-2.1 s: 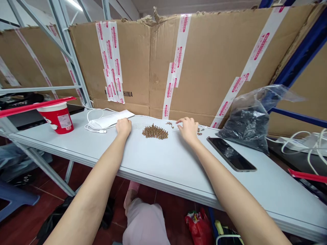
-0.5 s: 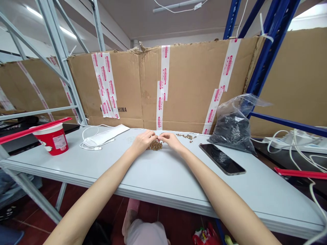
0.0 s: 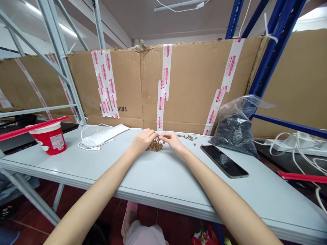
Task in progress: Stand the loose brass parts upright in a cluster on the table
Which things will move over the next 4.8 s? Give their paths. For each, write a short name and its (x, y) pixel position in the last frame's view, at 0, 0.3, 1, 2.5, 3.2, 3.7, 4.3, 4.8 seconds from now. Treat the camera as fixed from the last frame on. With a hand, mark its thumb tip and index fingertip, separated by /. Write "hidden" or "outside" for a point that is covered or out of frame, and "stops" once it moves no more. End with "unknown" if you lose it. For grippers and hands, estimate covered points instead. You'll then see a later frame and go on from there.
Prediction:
small brass part: (158, 136) (157, 136) (156, 137) (156, 136) (158, 133) (157, 135) (156, 137) (166, 143)
left hand: (156, 138)/(157, 136) (156, 137)/(157, 137) (155, 138)/(155, 136) (153, 135)/(154, 136) (157, 132)/(154, 138) (155, 136)/(157, 135) (156, 138)/(154, 140) (145, 130)/(143, 131)
right hand: (158, 137)/(157, 140) (158, 137)/(157, 137) (156, 137)/(154, 138) (156, 137)/(154, 136) (159, 136)/(157, 136) (158, 136)/(156, 138) (157, 140)/(155, 142) (168, 143)/(166, 142)

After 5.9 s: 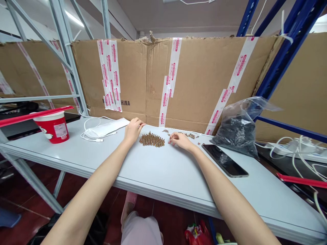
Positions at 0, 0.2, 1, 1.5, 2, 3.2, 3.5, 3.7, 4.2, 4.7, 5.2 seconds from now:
small brass part: (199, 144) (199, 144) (199, 144) (199, 144) hidden (160, 131) stops
left hand: (145, 124)/(144, 126) (145, 124)/(143, 126) (141, 124)/(141, 126) (131, 127)/(132, 128) (123, 130)/(126, 131) (159, 135)/(161, 133) (160, 133)/(163, 133) (160, 131)/(162, 131) (158, 133)/(158, 135) (160, 135)/(157, 137) (160, 135)/(155, 137)
right hand: (172, 141)/(171, 140) (169, 140)/(170, 139) (166, 145)/(166, 144) (167, 145)/(166, 143) (200, 140)/(198, 139) (160, 136)/(163, 132) (161, 134)/(163, 131) (162, 132)/(161, 133) (161, 132)/(160, 137) stops

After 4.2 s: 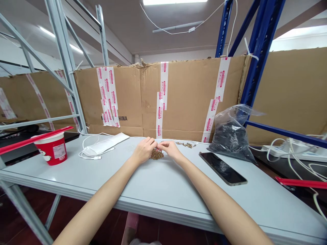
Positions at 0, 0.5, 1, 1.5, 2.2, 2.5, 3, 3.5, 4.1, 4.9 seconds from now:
small brass part: (157, 146) (157, 147) (156, 145) (157, 146) (161, 144) (165, 149) (165, 156) stops
left hand: (155, 146)/(154, 148) (156, 148)/(153, 150) (157, 148)/(152, 150) (155, 147)/(153, 150) (145, 139)/(144, 140) (134, 137)/(135, 138) (124, 143)/(124, 144) (123, 147)/(123, 148) (122, 147)/(122, 148) (121, 144)/(121, 145)
right hand: (157, 145)/(156, 150) (156, 147)/(156, 151) (155, 147)/(156, 150) (156, 146)/(156, 150) (163, 144)/(163, 143) (167, 149)/(167, 148) (165, 156)/(166, 156) (165, 158)/(165, 157) (165, 158)/(165, 157) (174, 152)/(173, 151)

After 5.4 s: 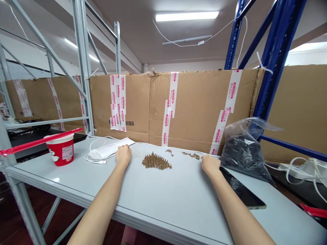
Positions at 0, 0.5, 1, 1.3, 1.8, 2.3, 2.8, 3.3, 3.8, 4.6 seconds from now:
small brass part: (201, 158) (196, 161) (164, 153) (164, 154) (163, 153) (164, 152) (163, 154) (163, 154) (163, 154) (163, 157)
left hand: (128, 148)/(128, 149) (130, 147)/(130, 148) (163, 157)/(163, 153) (161, 155)/(162, 155) (160, 155)/(160, 155) (159, 155)/(160, 154) (158, 155)/(159, 155) (157, 155)/(158, 157) (158, 155)/(157, 156) (162, 156)/(157, 158)
right hand: (206, 161)/(203, 161) (200, 163)/(196, 163) (163, 154)/(165, 153) (163, 153)/(165, 154) (162, 153)/(166, 152) (163, 153)/(168, 152) (164, 154)/(168, 153) (163, 154)/(168, 154) (163, 155)/(165, 153) (164, 156)/(162, 161)

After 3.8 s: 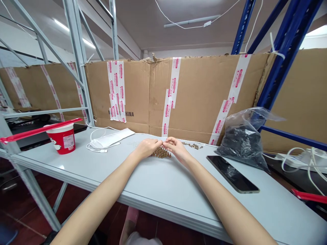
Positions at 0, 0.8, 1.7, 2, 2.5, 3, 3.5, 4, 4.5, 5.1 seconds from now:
small brass part: (163, 143) (163, 145) (162, 144) (161, 144) (162, 145) (160, 146) (149, 154) (139, 154) (142, 152) hidden
left hand: (158, 145)/(158, 146) (162, 146)/(157, 147) (159, 146)/(157, 146) (158, 146)/(157, 147) (157, 147)/(160, 144) (147, 134)/(146, 135) (136, 135)/(135, 137) (135, 134)/(134, 135) (135, 134)/(134, 135) (132, 134)/(131, 135)
right hand: (163, 144)/(165, 142) (164, 145)/(162, 150) (163, 144)/(160, 147) (162, 146)/(160, 147) (162, 146)/(160, 147) (162, 148)/(158, 145) (151, 154)/(150, 155) (139, 152)/(139, 152) (143, 151)/(144, 152) (154, 141)/(153, 143)

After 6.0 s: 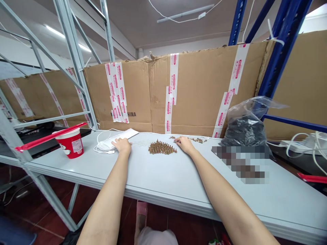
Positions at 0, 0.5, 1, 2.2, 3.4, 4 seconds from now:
small brass part: (175, 141) (171, 138) (160, 136) stops
left hand: (130, 142)/(126, 142) (138, 132)/(135, 133) (156, 139)/(160, 139) (157, 137)/(159, 138) (157, 140)/(161, 140) (156, 139)/(158, 140)
right hand: (177, 142)/(175, 141) (172, 138)/(171, 137) (160, 141)/(161, 137) (162, 136)/(159, 137) stops

